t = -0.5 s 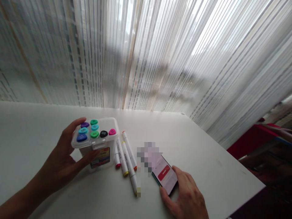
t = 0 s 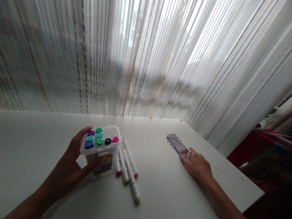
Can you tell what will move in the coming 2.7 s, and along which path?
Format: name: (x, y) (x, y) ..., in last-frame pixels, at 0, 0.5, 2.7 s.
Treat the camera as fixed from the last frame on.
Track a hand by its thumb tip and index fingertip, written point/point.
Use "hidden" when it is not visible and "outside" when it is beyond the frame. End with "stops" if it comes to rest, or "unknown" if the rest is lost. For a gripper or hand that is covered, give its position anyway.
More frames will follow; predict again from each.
right hand: (183, 154)/(190, 150) (184, 156)/(190, 152) (127, 156)/(128, 149)

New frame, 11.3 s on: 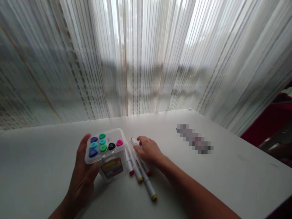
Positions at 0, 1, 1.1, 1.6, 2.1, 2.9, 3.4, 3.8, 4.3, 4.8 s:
right hand: (135, 145)/(137, 141) (140, 148)/(138, 146) stops

